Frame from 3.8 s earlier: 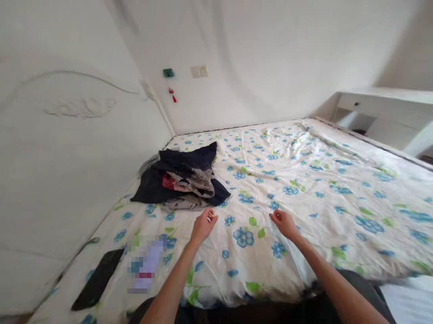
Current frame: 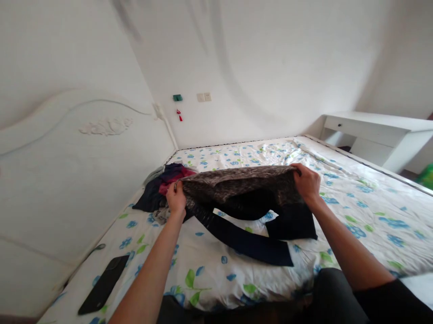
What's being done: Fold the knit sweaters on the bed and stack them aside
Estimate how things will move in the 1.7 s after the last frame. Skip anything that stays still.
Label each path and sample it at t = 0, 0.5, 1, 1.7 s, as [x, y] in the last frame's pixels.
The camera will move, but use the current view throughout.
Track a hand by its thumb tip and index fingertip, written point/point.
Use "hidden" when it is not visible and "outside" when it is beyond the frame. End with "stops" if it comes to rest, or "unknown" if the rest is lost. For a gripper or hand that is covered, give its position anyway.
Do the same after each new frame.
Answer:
navy and grey knit sweater: [245, 200] [242, 212] [238, 226] [241, 248]

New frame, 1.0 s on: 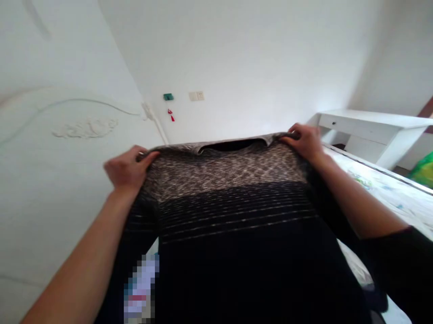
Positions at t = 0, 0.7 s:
navy and grey knit sweater: [233, 236] [238, 255]
left hand: [145, 157]/[137, 154] [191, 259]/[185, 260]
right hand: [286, 141]/[292, 136] [311, 248]/[320, 259]

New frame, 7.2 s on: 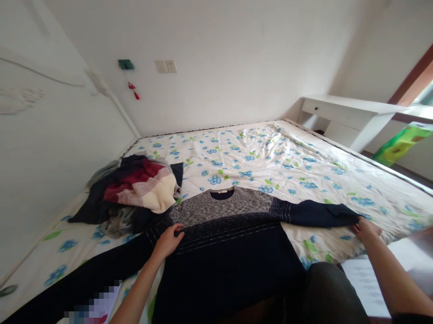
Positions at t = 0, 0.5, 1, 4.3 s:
left hand: [182, 232]/[183, 226] [162, 218]/[170, 211] [186, 205]/[181, 205] [65, 183]/[59, 187]
right hand: [351, 209]/[353, 205] [351, 202]/[347, 206] [318, 196]/[318, 194] [257, 211]/[254, 208]

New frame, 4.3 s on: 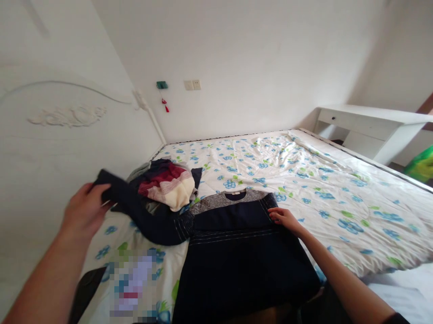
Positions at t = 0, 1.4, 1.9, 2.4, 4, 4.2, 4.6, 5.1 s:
navy and grey knit sweater: [238, 250] [239, 249] [240, 238] [242, 235] [240, 209] [243, 238] stops
left hand: [132, 174]/[128, 177] [198, 219]/[194, 220] [200, 195]/[195, 192] [204, 213]/[199, 212] [197, 192]/[194, 189] [195, 223]/[192, 224] [197, 236]/[192, 234] [199, 249]/[191, 247]
right hand: [271, 214]/[267, 211] [273, 209]/[278, 203] [267, 183]/[270, 175] [275, 202]/[279, 204] [284, 184]/[287, 183] [290, 207]/[288, 212] [286, 223]/[287, 215] [292, 245]/[293, 239]

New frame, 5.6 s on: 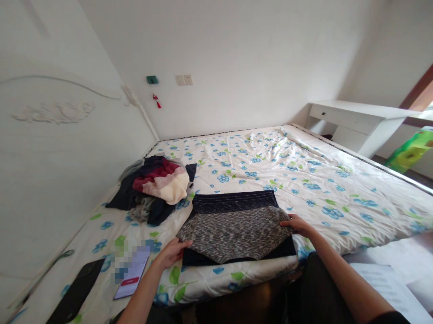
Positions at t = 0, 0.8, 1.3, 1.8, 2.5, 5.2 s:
navy and grey knit sweater: [235, 226] [236, 233] stops
left hand: [196, 243]/[188, 242] [199, 218]/[194, 223] [196, 216]/[191, 223] [195, 211]/[191, 204] [198, 213]/[195, 205] [191, 227]/[192, 220]
right hand: [279, 225]/[281, 221] [270, 204]/[272, 203] [269, 212]/[273, 212] [268, 203]/[273, 198] [252, 202]/[254, 194] [277, 217]/[280, 215]

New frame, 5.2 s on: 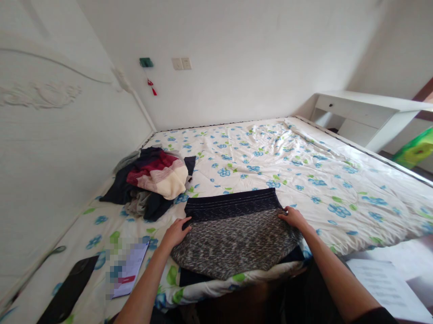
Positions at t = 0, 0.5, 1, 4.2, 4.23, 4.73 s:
burgundy and cream striped sweater: [157, 174] [157, 174] [157, 174] [167, 164] [166, 163] [196, 213]
left hand: [190, 225]/[191, 217] [192, 221]/[191, 208] [197, 215]/[194, 205] [181, 169]/[179, 166] [181, 167]/[179, 163] [168, 163]/[159, 148]

